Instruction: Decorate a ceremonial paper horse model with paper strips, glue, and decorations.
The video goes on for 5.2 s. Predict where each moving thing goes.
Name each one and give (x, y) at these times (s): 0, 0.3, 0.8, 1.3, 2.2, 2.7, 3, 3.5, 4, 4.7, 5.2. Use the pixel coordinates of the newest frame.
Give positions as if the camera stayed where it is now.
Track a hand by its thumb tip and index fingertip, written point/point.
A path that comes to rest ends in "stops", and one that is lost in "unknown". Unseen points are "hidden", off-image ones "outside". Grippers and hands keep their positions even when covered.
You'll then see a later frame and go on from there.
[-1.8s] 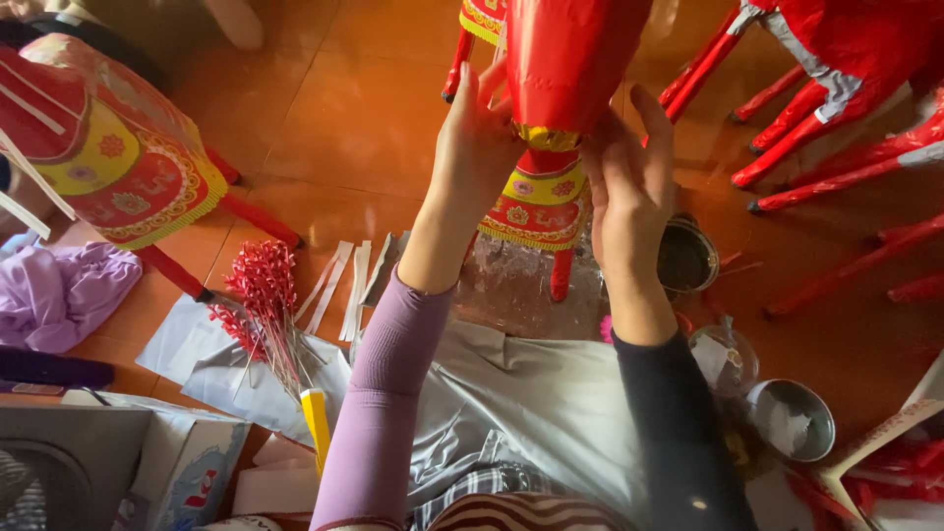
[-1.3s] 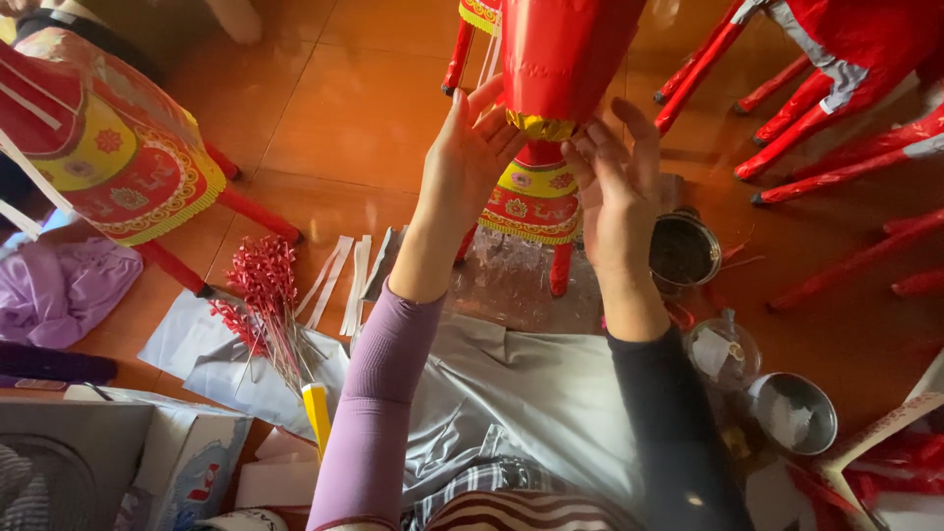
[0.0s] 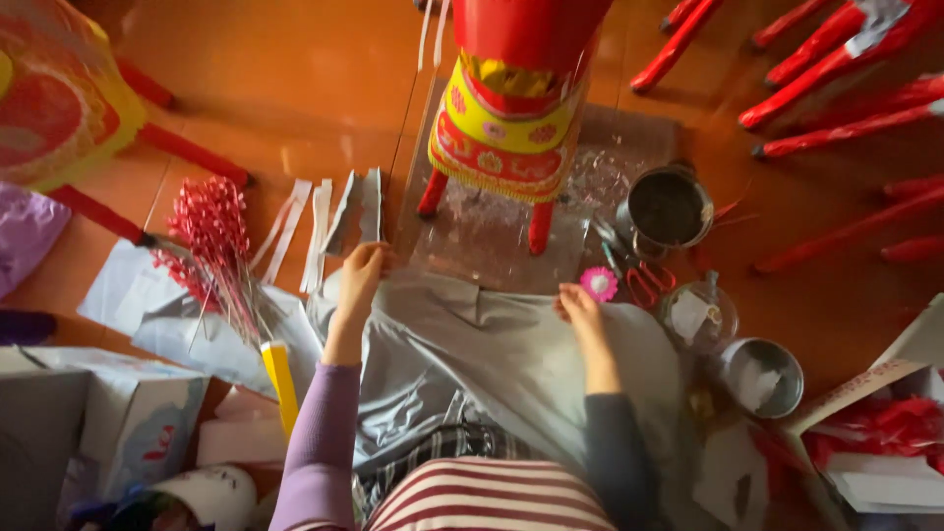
red paper horse with gold muzzle trim: (516, 81) (516, 81) (560, 50) (587, 61) (584, 82) (566, 51) (569, 46) (548, 41) stops
long glue brush: (637, 254) (637, 254) (637, 254) (637, 254) (637, 254) (637, 254) (637, 254) (637, 254) (637, 254) (637, 254) (658, 247)
left hand: (382, 250)/(392, 245) (377, 248)/(381, 246) (383, 248)/(383, 245) (389, 252)/(388, 248) (388, 256)/(388, 256) (449, 210)/(426, 182) (439, 207)/(432, 190) (380, 254)/(378, 244) (378, 257)/(374, 249) (377, 261)/(368, 248) (464, 175)/(441, 92)
right hand: (563, 293)/(560, 287) (554, 293)/(549, 289) (563, 112)/(586, 67) (563, 236)/(572, 223) (537, 223)/(550, 219) (526, 224)/(542, 205) (530, 231)/(543, 226) (651, 242)/(664, 233) (652, 262)/(654, 254) (627, 280)/(621, 276) (666, 267)/(668, 256)

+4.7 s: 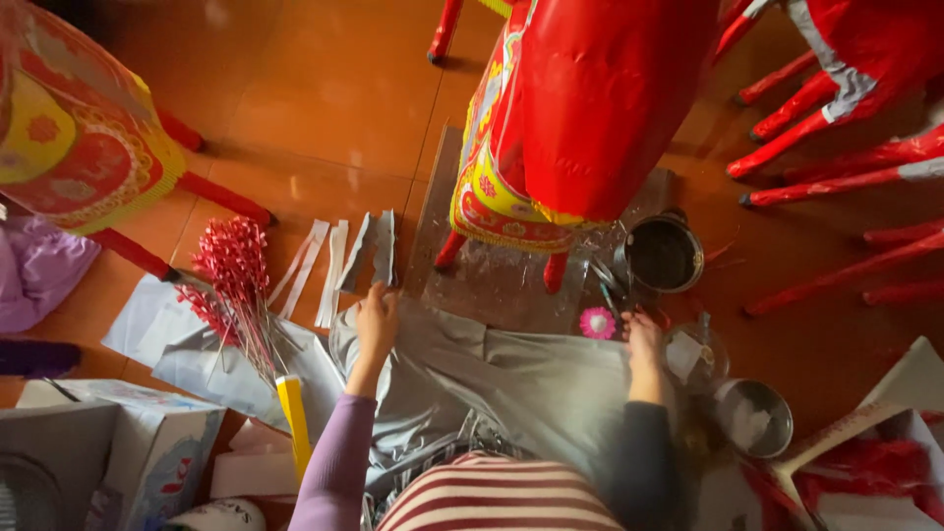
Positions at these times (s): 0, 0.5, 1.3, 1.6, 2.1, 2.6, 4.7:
long glue brush: (630, 280) (664, 288) (718, 205) (743, 199) (757, 203) (744, 159) hidden
left hand: (394, 295)/(384, 282) (508, 232)/(487, 158) outside/(550, 526) outside/(544, 524) (496, 491)/(559, 507) (538, 227)/(556, 198) (544, 210)/(568, 188)
right hand: (631, 316)/(625, 312) (672, 307)/(674, 297) (738, 290)/(732, 281) (777, 274)/(772, 260) (786, 267)/(785, 253) (779, 238)/(769, 225) (942, 205)/(931, 181)

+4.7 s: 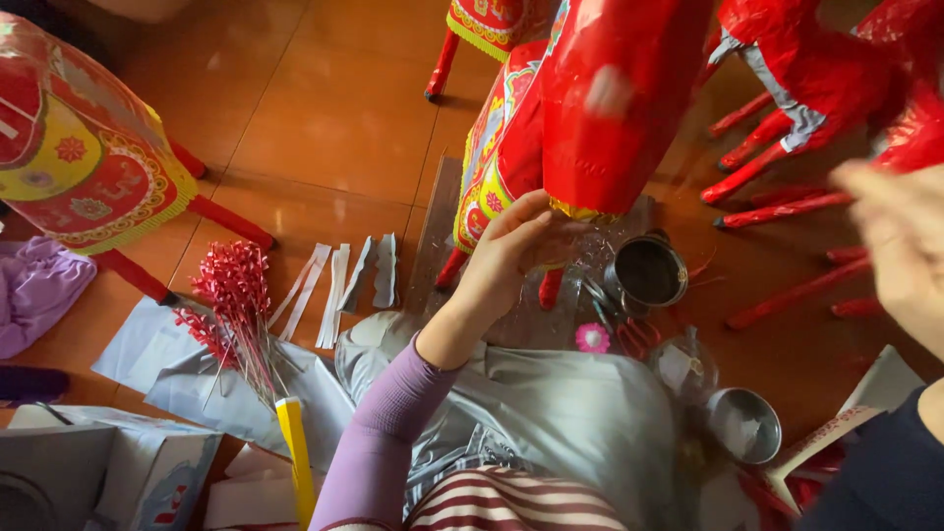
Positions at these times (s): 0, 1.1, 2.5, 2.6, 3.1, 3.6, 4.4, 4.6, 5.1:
red paper horse with gold muzzle trim: (568, 133) (578, 130) (579, 149) (571, 156) (586, 135) (586, 135) (600, 141) (600, 139) (606, 132)
long glue brush: hidden hidden (758, 225) (732, 237) (653, 276) (637, 297) (534, 289) (564, 310) (588, 306)
left hand: (542, 216)/(563, 196) (540, 218)/(560, 199) (538, 230)/(557, 212) (522, 240)/(536, 222) (423, 286)/(437, 277) (485, 247)/(532, 250) (509, 204)/(579, 207) (500, 202)/(566, 209) (504, 199)/(560, 215)
right hand: (896, 197)/(884, 176) (847, 181)/(834, 153) (772, 280)/(766, 272) (725, 288)/(725, 285) (673, 304)/(671, 301) (608, 348)/(608, 331) (528, 352)/(525, 322) (546, 381)/(546, 350) (581, 381)/(568, 355)

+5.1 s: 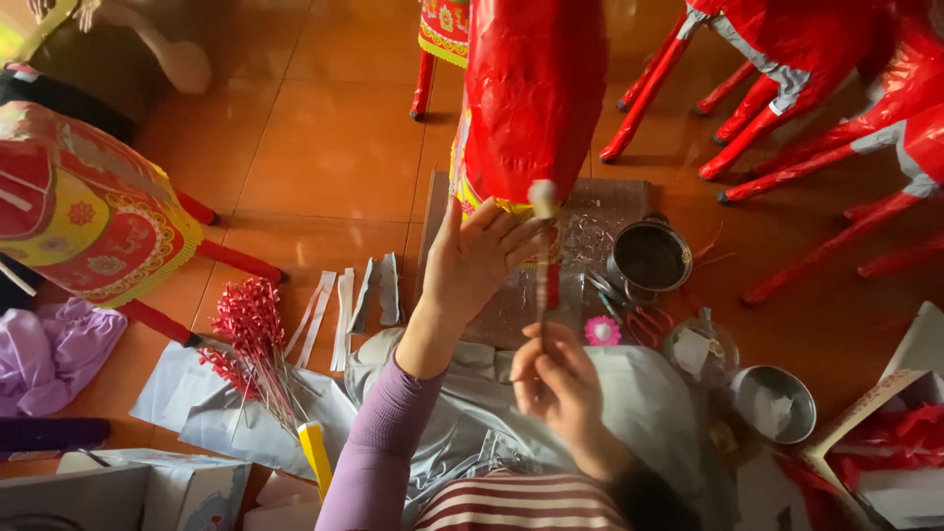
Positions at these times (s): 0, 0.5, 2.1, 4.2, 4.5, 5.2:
red paper horse with gold muzzle trim: (519, 118) (511, 119) (494, 121) (514, 148) (491, 158) (491, 158)
long glue brush: (543, 288) (544, 263) (592, 244) hidden hidden (439, 177)
left hand: (450, 197)/(502, 204) (432, 204)/(491, 203) (417, 188)/(474, 171) (436, 284)/(434, 284) (405, 282)/(409, 278) (387, 320)/(387, 314)
right hand: (546, 362)/(529, 338) (550, 321)/(540, 293) (595, 247)/(596, 233) unknown

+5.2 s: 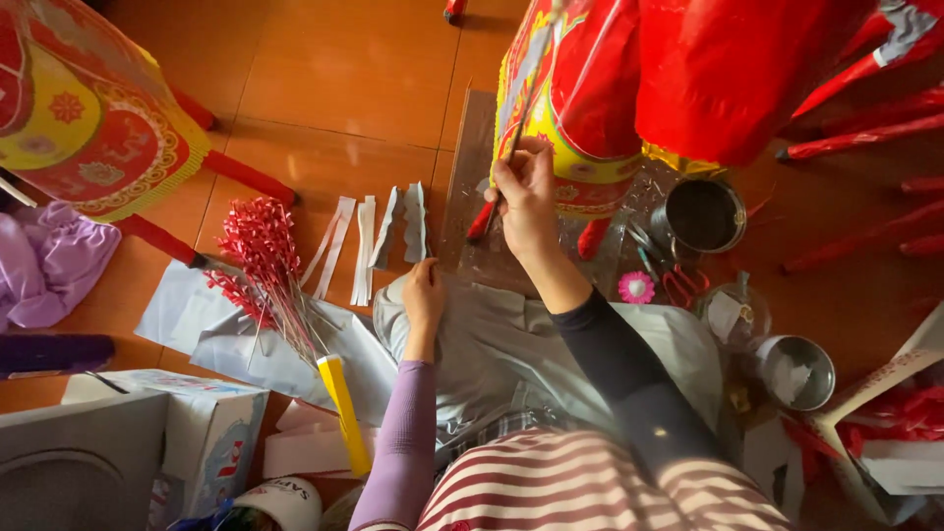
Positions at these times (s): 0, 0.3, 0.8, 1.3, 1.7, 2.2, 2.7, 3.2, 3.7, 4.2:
long glue brush: (524, 111) (553, 104) (543, 113) (524, 291) (692, 230) (669, 254) hidden hidden hidden hidden
white paper strip with zigzag edge: (796, 489) (796, 489) (796, 489) (796, 489) (796, 489) (796, 489) (796, 489) (796, 489) (796, 489) (774, 462)
cut white paper scrap sheet: (770, 460) (770, 460) (770, 460) (770, 460) (770, 460) (770, 460) (770, 460) (770, 460) (770, 460) (730, 418)
left hand: (434, 266)/(434, 259) (435, 266)/(435, 259) (434, 265)/(434, 259) (434, 259)/(436, 253) (449, 259)/(451, 254) (483, 280)/(487, 274) (482, 291)/(486, 285) (475, 298)/(479, 293) (510, 292)/(513, 288) (473, 306)/(477, 303)
right hand: (496, 164)/(510, 147) (515, 161)/(536, 146) (522, 176)/(541, 166) (572, 315)/(569, 302) (687, 255)/(709, 242) (783, 396)/(785, 391) (745, 477)/(756, 484) (736, 440)/(740, 438) (725, 453)/(735, 456) (732, 453)/(738, 452)

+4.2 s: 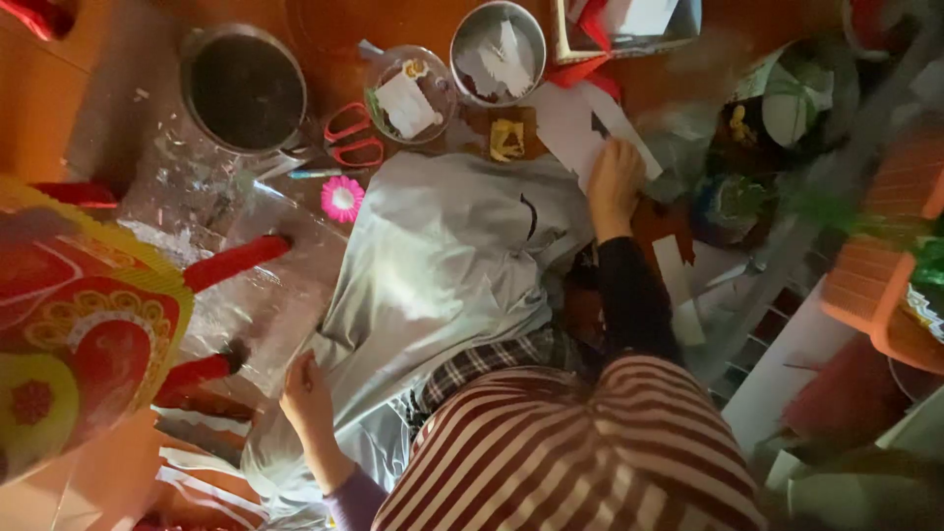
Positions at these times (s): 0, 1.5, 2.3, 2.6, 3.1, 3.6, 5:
white paper strip with zigzag edge: (625, 133) (298, 366) (303, 359) (307, 382) (288, 383) (310, 351) (331, 326)
cut white paper scrap sheet: (572, 127) (631, 131) stops
left hand: (309, 361)/(310, 351) (317, 328)/(325, 320) (331, 312)/(343, 299) (340, 313)/(346, 294) (331, 318)/(346, 309) (330, 320)/(339, 303) (328, 313)/(336, 297)
right hand: (604, 148)/(608, 139) (417, 277)/(400, 259) (556, 138)/(560, 135) (468, 151)/(469, 146) (509, 140)/(503, 136) (499, 138)/(493, 129) (538, 158)/(543, 129)

